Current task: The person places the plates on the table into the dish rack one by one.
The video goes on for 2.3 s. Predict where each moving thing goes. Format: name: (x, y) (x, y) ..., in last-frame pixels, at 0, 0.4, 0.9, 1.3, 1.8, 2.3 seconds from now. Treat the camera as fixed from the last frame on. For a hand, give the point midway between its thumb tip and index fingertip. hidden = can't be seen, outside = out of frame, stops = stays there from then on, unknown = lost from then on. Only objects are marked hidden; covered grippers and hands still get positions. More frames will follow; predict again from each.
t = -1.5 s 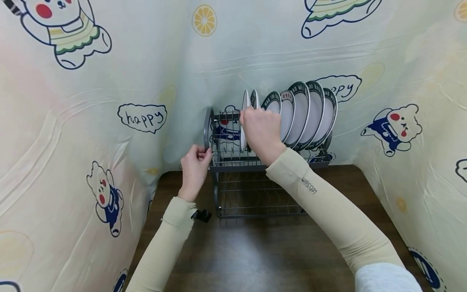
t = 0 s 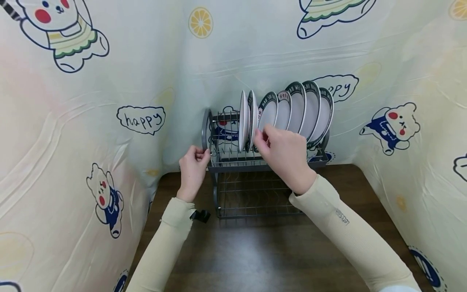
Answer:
right hand: (257, 137) (271, 154) (284, 172) (291, 185) (295, 200) (295, 204)

